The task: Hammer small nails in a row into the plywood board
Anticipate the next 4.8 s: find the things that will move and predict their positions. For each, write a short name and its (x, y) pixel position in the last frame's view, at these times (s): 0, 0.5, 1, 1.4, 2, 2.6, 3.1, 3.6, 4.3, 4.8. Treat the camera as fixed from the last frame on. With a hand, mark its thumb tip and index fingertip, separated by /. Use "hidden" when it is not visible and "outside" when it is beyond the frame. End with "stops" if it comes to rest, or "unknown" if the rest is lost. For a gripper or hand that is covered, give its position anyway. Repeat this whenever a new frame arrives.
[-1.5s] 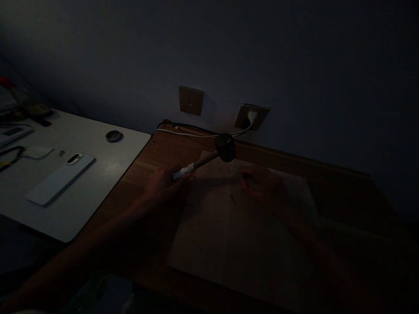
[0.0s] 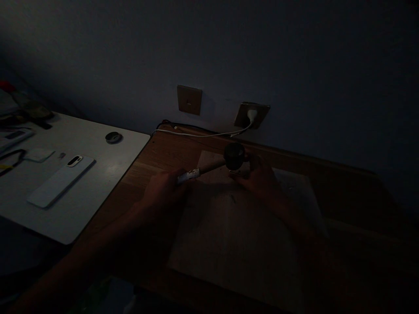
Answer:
black rubber mallet with wooden handle: (211, 167) (198, 158) (192, 158) (192, 156) (197, 158) (211, 165) (249, 212) (231, 200) stops
plywood board: (245, 224) (245, 224) (245, 224) (245, 224) (245, 224) (245, 224) (245, 224) (253, 226) (325, 242) (373, 258)
small metal nail: (233, 200) (230, 199) (227, 194) (227, 167) (223, 171) (221, 168) (221, 168) (221, 168) hidden hidden
left hand: (190, 180)/(184, 182) (184, 174)/(178, 179) (178, 171)/(169, 177) (177, 171)/(168, 177) (178, 173)/(171, 178) (182, 187)/(185, 180) (206, 224)/(223, 211) (202, 228)/(207, 213) (273, 262)/(274, 227) (305, 284)/(303, 253)
right hand: (230, 172)/(234, 153) (238, 203)/(225, 203) (236, 201)/(226, 201) (228, 167)/(222, 167) (221, 168)/(219, 163) (263, 178)/(283, 151) unknown

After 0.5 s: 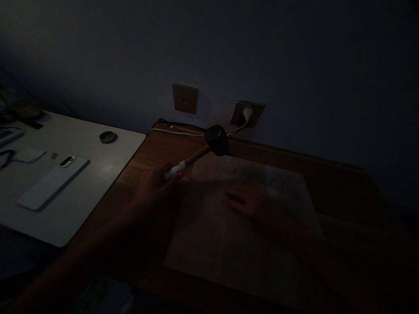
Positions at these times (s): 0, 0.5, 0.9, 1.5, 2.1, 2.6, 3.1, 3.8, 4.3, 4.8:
black rubber mallet with wooden handle: (195, 157) (189, 157) (189, 156) (194, 157) (207, 164) (245, 210) (228, 198) stops
plywood board: (242, 222) (242, 222) (242, 222) (242, 222) (242, 222) (242, 222) (249, 223) (319, 237) (364, 252) (283, 222)
small metal nail: (227, 197) (224, 192) (223, 165) (220, 170) (218, 167) (218, 167) (218, 167) hidden hidden hidden
left hand: (181, 173)/(174, 178) (174, 171)/(165, 176) (173, 170)/(165, 176) (175, 172)/(168, 178) (179, 186)/(182, 180) (203, 223)/(220, 209) (199, 227)/(204, 212) (268, 259)/(270, 224) (300, 278)/(298, 248) (219, 228)/(226, 215)
right hand: (234, 201)/(222, 202) (233, 200)/(223, 199) (225, 166)/(219, 166) (218, 167)/(216, 162) (259, 176)/(278, 149) unknown

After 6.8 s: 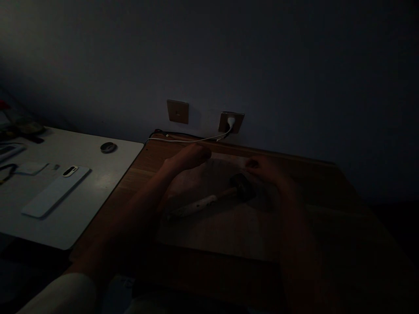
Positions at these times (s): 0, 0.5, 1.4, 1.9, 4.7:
left hand: (204, 157)/(207, 161) (203, 160)/(210, 164) (206, 159)/(210, 162) (211, 149)/(210, 153) (222, 154)/(221, 160)
right hand: (247, 168)/(244, 168) (244, 164)/(240, 164) (234, 162)/(229, 162) (229, 164)/(225, 164) (228, 142)/(223, 141)

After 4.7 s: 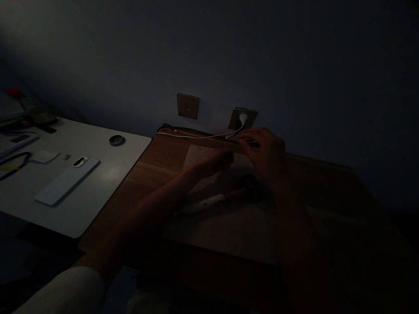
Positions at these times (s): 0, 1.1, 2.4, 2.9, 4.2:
black rubber mallet with wooden handle: (228, 195) (227, 196) (249, 201) stops
plywood board: (230, 203) (230, 203) (234, 205) (198, 199) (239, 205)
left hand: (232, 152)/(231, 159) (222, 179)/(224, 184) (170, 200)/(172, 190) (140, 188)/(137, 191) (176, 201)/(180, 200)
right hand: (240, 140)/(234, 139) (246, 190)/(238, 171) (291, 218)/(293, 215) (252, 218)/(257, 210) (300, 222)/(304, 223)

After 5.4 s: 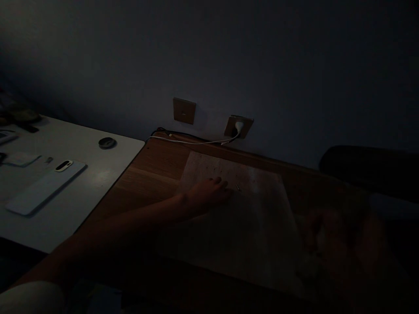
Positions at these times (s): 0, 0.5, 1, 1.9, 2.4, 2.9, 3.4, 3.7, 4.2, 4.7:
black rubber mallet with wooden handle: (322, 235) (261, 180) (254, 183) (253, 182) (253, 182) (254, 182) (251, 178) (238, 167) (235, 169) (233, 170)
small metal nail: hidden (230, 188) (213, 165) (209, 162) (207, 164) (207, 163) (209, 165) (209, 162) (207, 161) (205, 162)
left hand: (219, 197)/(226, 194) (221, 198)/(227, 197) (210, 169)/(213, 168) (206, 166)/(210, 164) (203, 167)/(207, 167) (204, 166)/(207, 165) (207, 167)/(210, 167) (205, 167)/(212, 159) (206, 168)/(211, 156) (208, 169)/(211, 156)
right hand: (325, 211)/(316, 204) (254, 186)/(256, 190) (246, 185)/(250, 193) (246, 186)/(249, 187) (247, 187)/(249, 186) (247, 187)/(250, 187) (243, 181)/(247, 183) (230, 172)/(234, 171) (227, 174)/(230, 175) (227, 176)/(228, 178)

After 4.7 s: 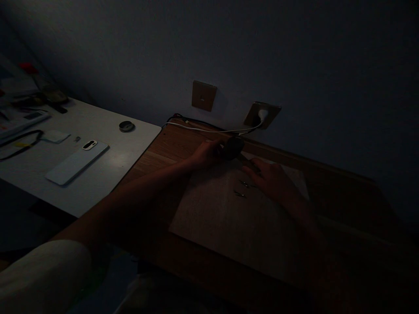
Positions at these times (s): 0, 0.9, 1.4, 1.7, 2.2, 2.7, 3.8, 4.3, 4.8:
black rubber mallet with wooden handle: (249, 163) (249, 163) (249, 163) (249, 163) (250, 163) (250, 162) (277, 168) stops
small metal nail: hidden hidden hidden hidden hidden hidden (263, 179) (232, 154) (232, 155)
left hand: (223, 159)/(228, 146) (223, 160)/(226, 149) (222, 159)/(226, 150) (221, 159)/(225, 151) (222, 158)/(226, 150) (221, 158)/(227, 151) (251, 179)/(252, 185) (227, 156)/(233, 156) (227, 158)/(231, 158)
right hand: (243, 168)/(244, 170) (243, 168)/(244, 169) (244, 168)/(244, 169) (244, 168)/(244, 170) (245, 168)/(245, 169) (245, 168)/(245, 170) (271, 170)/(270, 171) stops

